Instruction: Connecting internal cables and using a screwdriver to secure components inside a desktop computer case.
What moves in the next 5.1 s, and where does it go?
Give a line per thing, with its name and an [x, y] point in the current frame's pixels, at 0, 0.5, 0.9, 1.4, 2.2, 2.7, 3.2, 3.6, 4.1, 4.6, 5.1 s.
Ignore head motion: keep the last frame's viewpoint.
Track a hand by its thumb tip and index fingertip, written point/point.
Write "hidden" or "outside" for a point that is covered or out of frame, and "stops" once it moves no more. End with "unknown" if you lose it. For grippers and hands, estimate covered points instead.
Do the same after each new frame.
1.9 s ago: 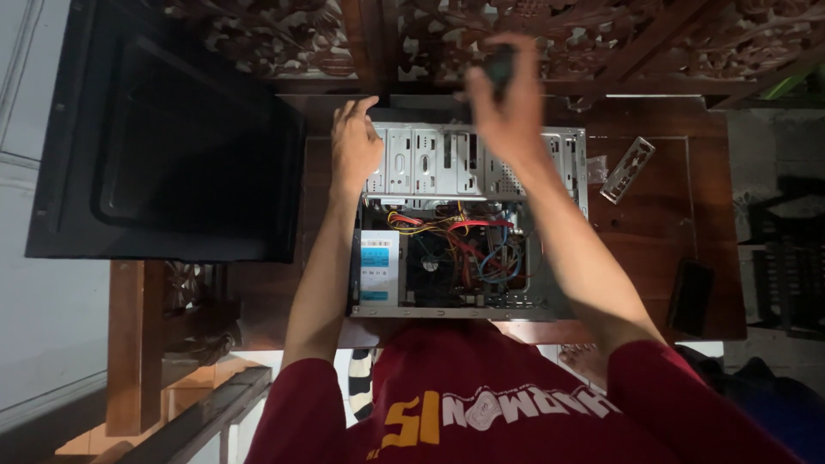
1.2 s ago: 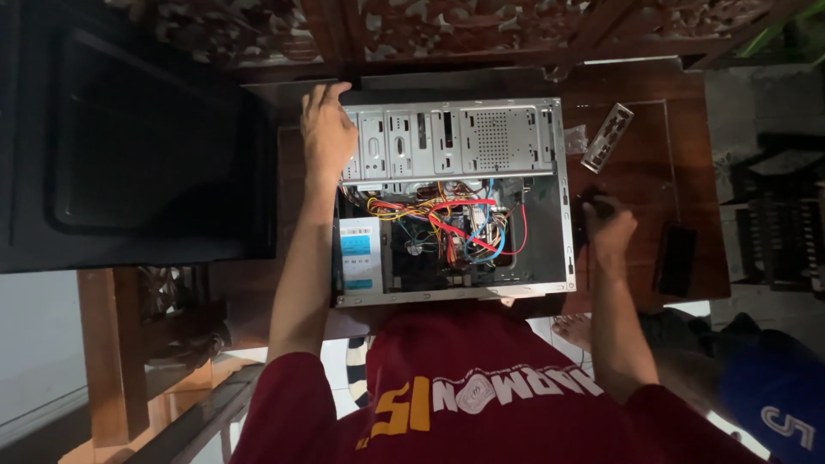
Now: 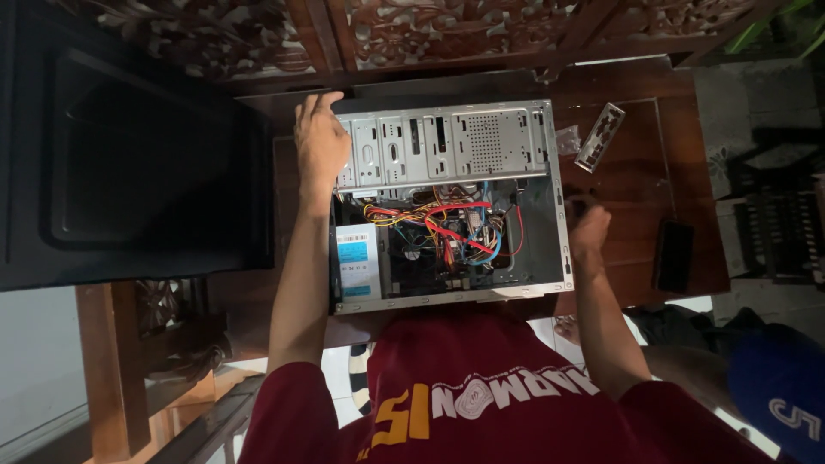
black and green screwdriver: [579, 209] [607, 186] [529, 203] [517, 204] [554, 171] [543, 175] [544, 175] [545, 173] [537, 174] [527, 159] [504, 130]
left hand: [330, 120]/[342, 97] [322, 112]/[337, 90] [458, 187]/[469, 182] [470, 199]/[475, 193] [433, 187]/[442, 187] [434, 191]/[445, 190] [436, 192]/[445, 191] [438, 191]/[447, 191] [432, 191]/[439, 186] [423, 185]/[430, 178] [418, 185]/[409, 172]
right hand: [570, 202]/[572, 199] [585, 183]/[585, 176] [486, 198]/[501, 183] [472, 201]/[491, 190] [605, 171]/[603, 140] [595, 175]/[592, 147] [595, 171]/[594, 145] [597, 171]/[594, 144] [551, 179]/[597, 145] [537, 152]/[584, 128] [522, 114]/[533, 106]

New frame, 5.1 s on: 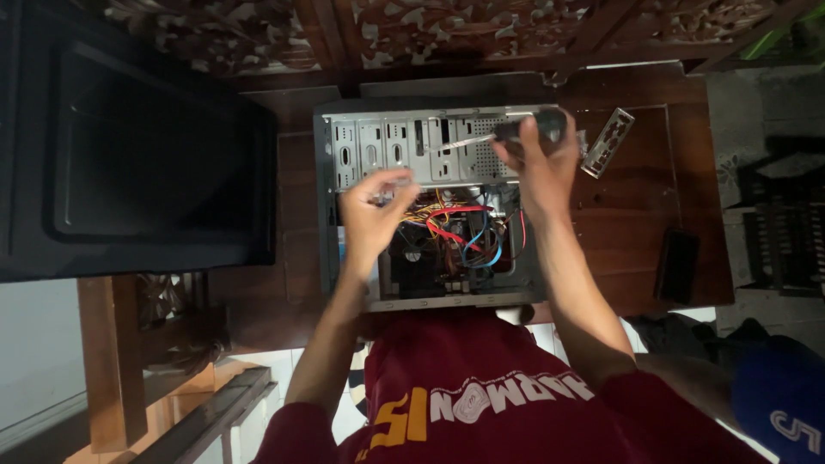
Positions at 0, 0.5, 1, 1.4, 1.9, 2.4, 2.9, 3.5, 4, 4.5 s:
black and green screwdriver: [509, 133] [419, 81] [408, 77] [404, 78] [396, 75] [382, 84] [366, 73] [361, 80] [355, 83] [354, 79]
left hand: [419, 186]/[411, 173] [386, 202]/[340, 138] [385, 201]/[339, 137] [385, 201]/[339, 137] [385, 202]/[340, 137] [384, 201]/[339, 136] [385, 200]/[338, 136] [388, 199]/[310, 138] stops
right hand: [529, 117]/[540, 109] [413, 77]/[443, 39] [399, 74]/[428, 33] [394, 74]/[419, 29] [383, 79]/[409, 26] [369, 98]/[370, 72] [358, 84]/[352, 71] [346, 78]/[325, 57] [328, 87]/[335, 77] [330, 67]/[321, 57]

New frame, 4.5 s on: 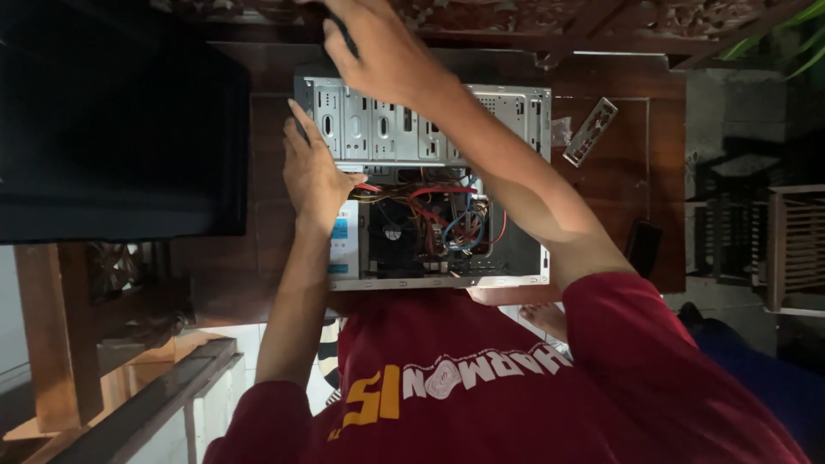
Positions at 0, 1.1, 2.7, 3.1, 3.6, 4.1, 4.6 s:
black and green screwdriver: [344, 39] [338, 31] [373, 37] [371, 35] [368, 33] [371, 39] [380, 49]
left hand: [368, 175]/[288, 105] [369, 178]/[289, 105] [368, 177]/[289, 104] [368, 177]/[289, 104] [368, 178]/[289, 103] [370, 181]/[322, 96] [386, 172]/[339, 101]
right hand: [317, 21]/[307, 8] [302, 23]/[315, 20] [343, 19]/[343, 13] unknown

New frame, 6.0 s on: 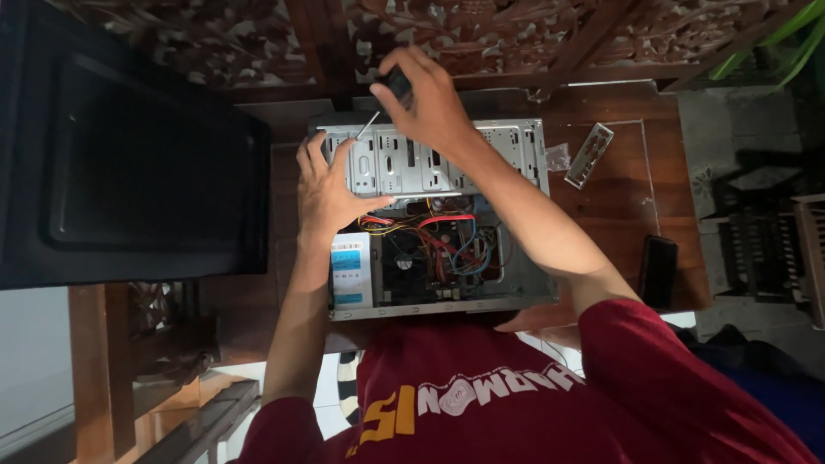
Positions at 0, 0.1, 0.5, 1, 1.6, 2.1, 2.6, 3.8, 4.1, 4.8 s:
black and green screwdriver: [389, 94] [391, 95] [372, 97] [368, 108] [368, 91] [378, 89] [417, 107] [418, 118] [416, 118] [364, 92]
right hand: [379, 85]/[382, 72] [392, 91]/[380, 57] [355, 102]/[353, 73] [340, 106]/[361, 99] [359, 88]/[348, 53] [370, 96]/[374, 53] [413, 106]/[430, 88] [425, 109]/[437, 100] [423, 110]/[437, 98] [350, 99]/[347, 83]

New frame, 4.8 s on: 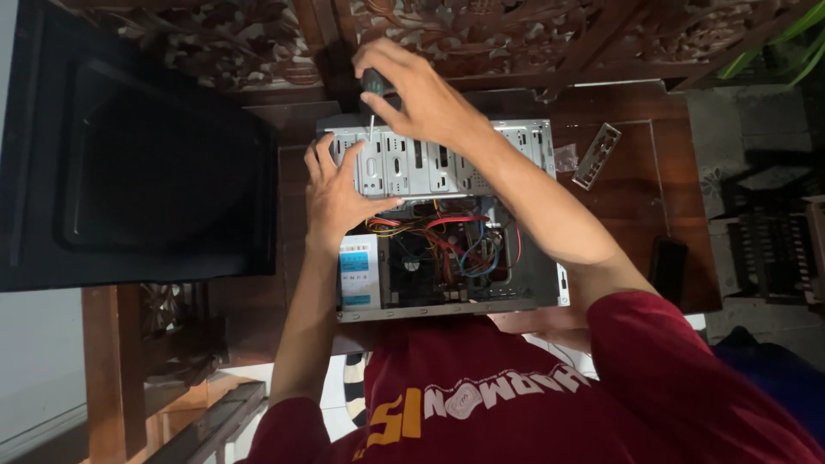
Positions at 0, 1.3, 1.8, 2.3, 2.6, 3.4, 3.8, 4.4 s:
black and green screwdriver: [374, 90] [365, 92] [371, 89] [381, 87] [385, 84] [392, 85] [409, 93] [456, 120]
right hand: [360, 97]/[357, 81] [332, 93]/[322, 68] [340, 88]/[346, 74] [356, 74]/[361, 66] [364, 78]/[360, 63] [380, 72]/[368, 53] [412, 90]/[400, 62] [431, 114]/[440, 125]

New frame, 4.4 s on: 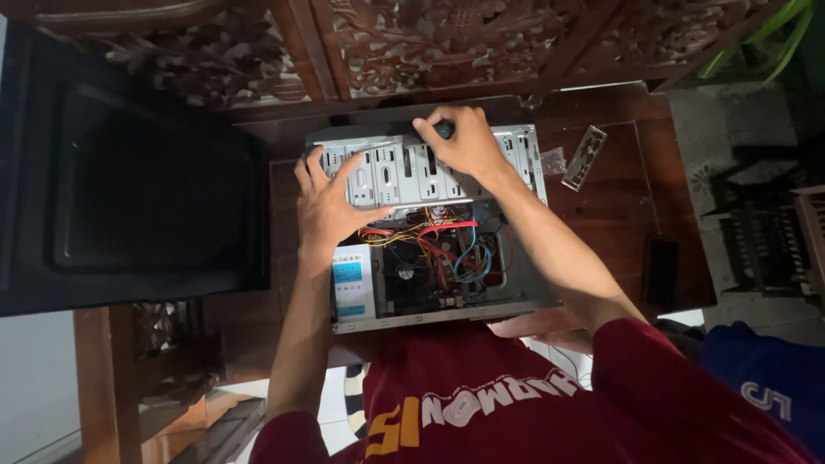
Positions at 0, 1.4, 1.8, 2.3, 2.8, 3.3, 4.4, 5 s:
black and green screwdriver: [442, 130] [556, 191] [557, 179] [576, 179] [551, 181] [546, 181] [501, 162] [503, 162]
left hand: [392, 216]/[360, 165] [468, 236]/[452, 211] [480, 216]/[460, 204] [470, 211]/[467, 202] [471, 212]/[467, 204] [472, 211]/[466, 204] [469, 209]/[478, 208] [470, 210]/[473, 215]
right hand: [417, 125]/[427, 135] [593, 176]/[571, 175] [560, 172]/[574, 165] [579, 175]/[628, 176] [549, 180]/[601, 166] [543, 181]/[592, 164] [498, 151]/[492, 121] [498, 149]/[500, 119]

